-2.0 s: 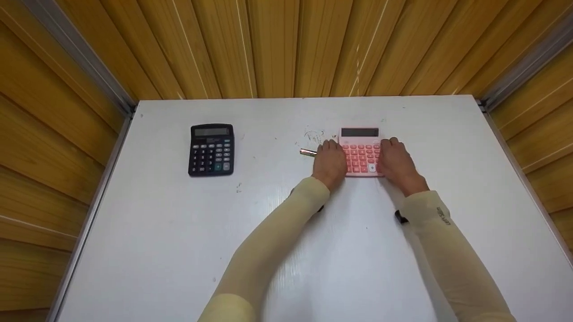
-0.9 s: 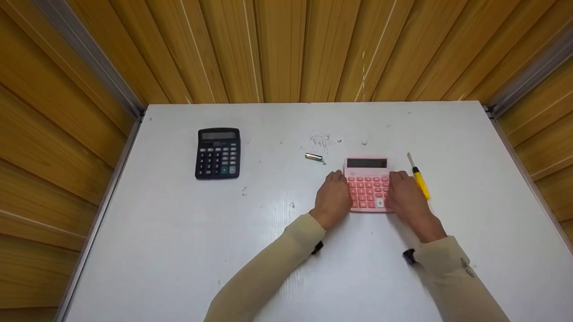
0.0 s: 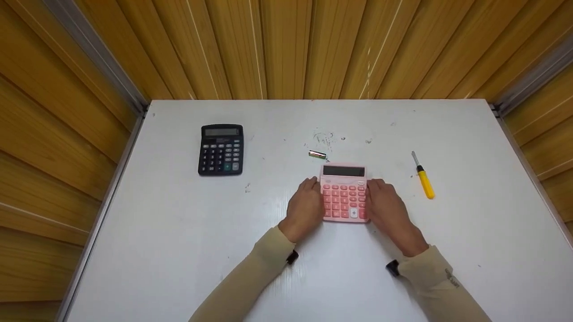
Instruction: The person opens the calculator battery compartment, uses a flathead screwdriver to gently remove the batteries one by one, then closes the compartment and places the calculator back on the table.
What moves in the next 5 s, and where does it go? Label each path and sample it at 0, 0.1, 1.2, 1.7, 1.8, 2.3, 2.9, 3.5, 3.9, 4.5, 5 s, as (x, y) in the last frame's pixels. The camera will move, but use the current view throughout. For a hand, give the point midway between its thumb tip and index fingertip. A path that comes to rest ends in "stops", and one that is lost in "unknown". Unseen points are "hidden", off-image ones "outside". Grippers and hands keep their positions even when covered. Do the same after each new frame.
pink calculator: (344, 193) (341, 193) (308, 196) (307, 198) (307, 198) (307, 198) (309, 200) (311, 197) (313, 193) stops
left hand: (323, 192) (321, 192) (290, 195) (287, 197) (287, 197) (288, 197) (290, 196) (292, 192) (296, 185) (298, 182) (310, 190)
right hand: (371, 189) (369, 189) (335, 191) (334, 193) (334, 193) (334, 196) (336, 196) (337, 196) (339, 196) (331, 191) (329, 190)

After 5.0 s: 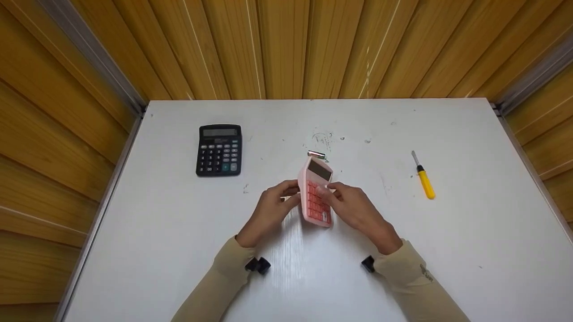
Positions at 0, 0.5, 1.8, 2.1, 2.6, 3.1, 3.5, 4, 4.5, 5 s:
pink calculator: (315, 191) (318, 191) (321, 191) (322, 191) (322, 191) (324, 192) (327, 194) (327, 196) stops
left hand: (308, 191) (316, 196) (321, 198) (319, 197) (321, 197) (322, 198) (319, 200) (318, 205) (317, 205) (313, 201)
right hand: (327, 191) (325, 192) (330, 194) (329, 195) (331, 193) (328, 190) (339, 190) (347, 189) (351, 191) (350, 192)

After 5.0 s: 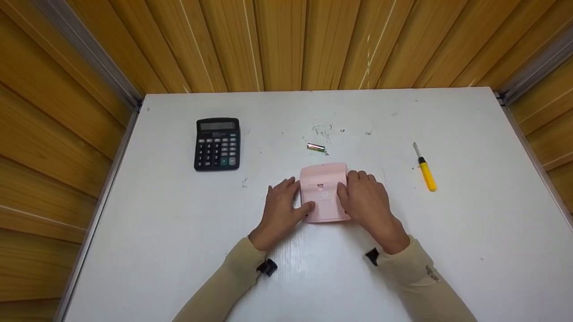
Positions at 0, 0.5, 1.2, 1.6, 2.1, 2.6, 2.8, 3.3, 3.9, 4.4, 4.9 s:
left hand: (312, 195) (310, 196) (306, 193) stops
right hand: (350, 185) (349, 188) (345, 190) (345, 188) (340, 183) (322, 185) stops

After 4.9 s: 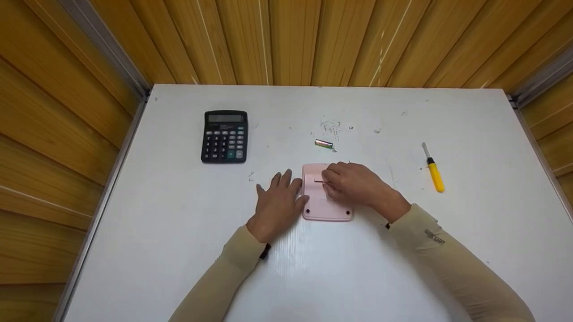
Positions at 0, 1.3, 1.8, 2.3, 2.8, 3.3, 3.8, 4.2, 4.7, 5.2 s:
pink battery cover: (320, 177) (319, 170) (320, 172) (321, 173) (324, 171) (338, 167) (353, 167) (360, 171) (364, 176) (364, 176)
right hand: (331, 184) (330, 179) (334, 181) (335, 183) (338, 181) (351, 176) (366, 176) (373, 180) (376, 183) (376, 185)

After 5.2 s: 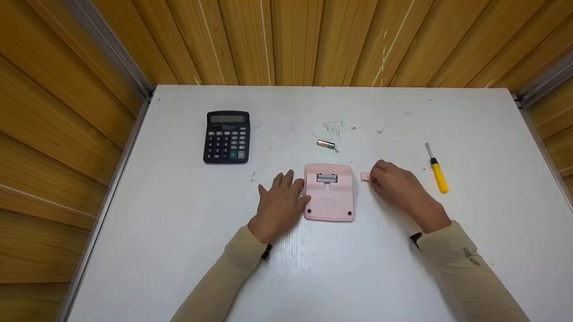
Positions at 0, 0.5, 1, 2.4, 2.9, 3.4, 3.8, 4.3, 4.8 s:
yellow-handled screwdriver: (437, 168) (437, 168) (437, 168) (436, 167) (435, 168) (440, 166) (447, 156) (431, 156) (431, 158)
right hand: (378, 185) (378, 185) (403, 166) (447, 179) (446, 178) (454, 173) (461, 157) (443, 148) (448, 150)

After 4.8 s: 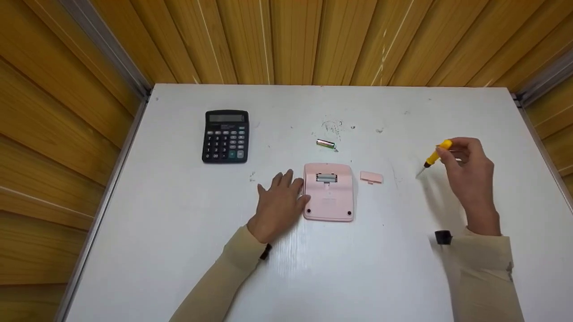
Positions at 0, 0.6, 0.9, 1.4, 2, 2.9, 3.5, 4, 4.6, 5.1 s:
yellow-handled screwdriver: (434, 157) (432, 159) (427, 152) (389, 149) (373, 155) (359, 164) (363, 164) stops
right hand: (448, 149) (444, 154) (440, 149) (405, 147) (388, 153) (373, 162) (377, 163) (384, 162) (387, 161) (380, 163)

